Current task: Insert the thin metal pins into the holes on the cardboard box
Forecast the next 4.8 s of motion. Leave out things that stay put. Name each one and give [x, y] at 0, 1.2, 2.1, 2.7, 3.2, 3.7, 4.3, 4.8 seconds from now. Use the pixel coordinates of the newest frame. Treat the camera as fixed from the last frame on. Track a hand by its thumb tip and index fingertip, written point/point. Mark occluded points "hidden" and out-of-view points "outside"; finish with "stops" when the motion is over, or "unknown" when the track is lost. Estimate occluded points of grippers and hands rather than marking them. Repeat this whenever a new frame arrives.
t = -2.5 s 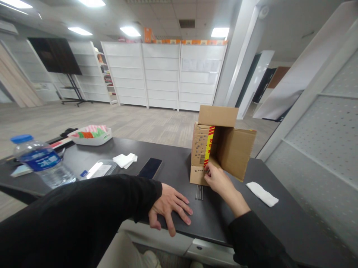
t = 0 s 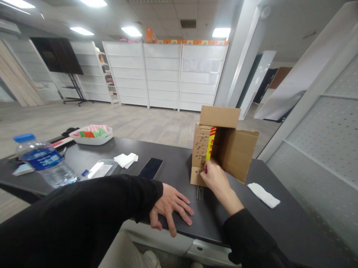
thin metal pin: [201, 173] [204, 195] stops
left hand: [160, 230]/[169, 236] [160, 230]/[169, 237] [164, 235]/[176, 236] [170, 233]/[181, 242] [178, 177]/[181, 172] [190, 166]/[191, 163] stops
right hand: [207, 171]/[205, 169] [208, 203]/[205, 206] [208, 196]/[206, 199] [210, 175]/[207, 173] [210, 175]/[208, 173] [210, 175]/[208, 173] stops

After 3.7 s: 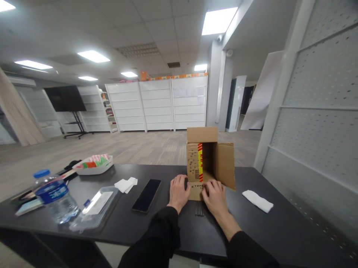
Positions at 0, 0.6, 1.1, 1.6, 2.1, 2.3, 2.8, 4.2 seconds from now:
thin metal pin: [202, 186] [202, 186] [201, 185] [201, 186] [201, 185] [201, 185] [205, 186] [203, 209]
right hand: [205, 188]/[203, 186] [205, 186]/[204, 186] [205, 185]/[204, 186] [204, 188]/[202, 186] [205, 187]/[201, 185] [204, 185]/[201, 184] [207, 188]/[207, 188] [206, 213]/[203, 214]

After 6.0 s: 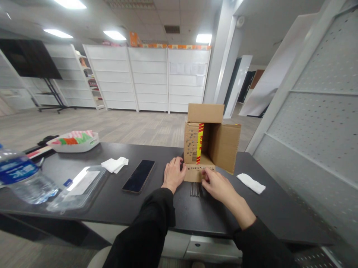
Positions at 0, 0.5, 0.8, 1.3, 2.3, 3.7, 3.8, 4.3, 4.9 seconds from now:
thin metal pin: [202, 169] [201, 169] [200, 169] [197, 167] [200, 192] stops
right hand: [206, 181]/[203, 178] [205, 170]/[203, 168] [203, 169]/[203, 166] [202, 166]/[201, 164] [206, 198]/[201, 199] [203, 196]/[200, 199] [203, 195]/[200, 197] [207, 173]/[204, 169] [206, 168]/[205, 167]

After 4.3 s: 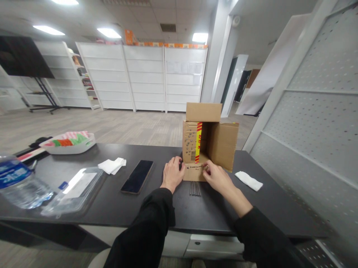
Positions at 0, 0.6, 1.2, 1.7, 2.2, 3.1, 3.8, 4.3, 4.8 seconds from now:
thin metal pin: [203, 167] [202, 167] [199, 166] [198, 164] [203, 188] [201, 190] stops
right hand: [206, 172]/[203, 168] [204, 167]/[204, 166] [203, 166]/[203, 164] [203, 165]/[201, 165] [207, 189]/[204, 191] [205, 196]/[201, 197] [204, 196]/[200, 197] [209, 176]/[206, 174] [208, 170]/[206, 167]

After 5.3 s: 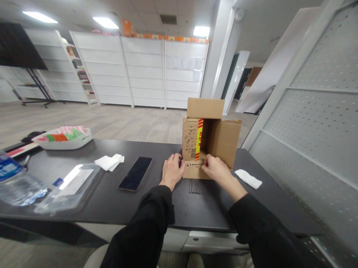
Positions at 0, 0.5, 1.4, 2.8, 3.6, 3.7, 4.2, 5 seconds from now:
thin metal pin: [204, 165] [201, 164] [204, 189] hidden hidden hidden [202, 187] [202, 187]
thin metal pin: [190, 186] [190, 186] [190, 186] [190, 186] [188, 184] [188, 180] [194, 161] [193, 162]
right hand: [207, 165]/[206, 164] [206, 165]/[205, 163] [208, 191]/[205, 192] [193, 194]/[188, 188] [189, 186]/[187, 187] [190, 181]/[187, 184] [198, 159]/[194, 160] [197, 160]/[193, 160]

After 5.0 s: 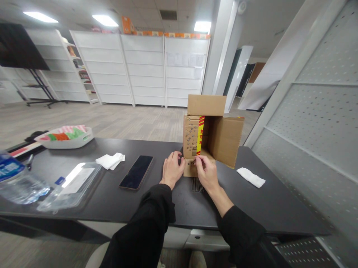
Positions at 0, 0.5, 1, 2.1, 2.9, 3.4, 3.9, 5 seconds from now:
thin metal pin: [192, 185] [192, 185] [192, 185] [193, 180] [196, 161] stops
right hand: [197, 159]/[194, 158] [195, 162]/[193, 161] [198, 172]/[195, 169] [194, 180]/[192, 182] [198, 159]/[195, 160] [197, 162]/[195, 161] [196, 179]/[194, 176] [194, 187]/[192, 185]

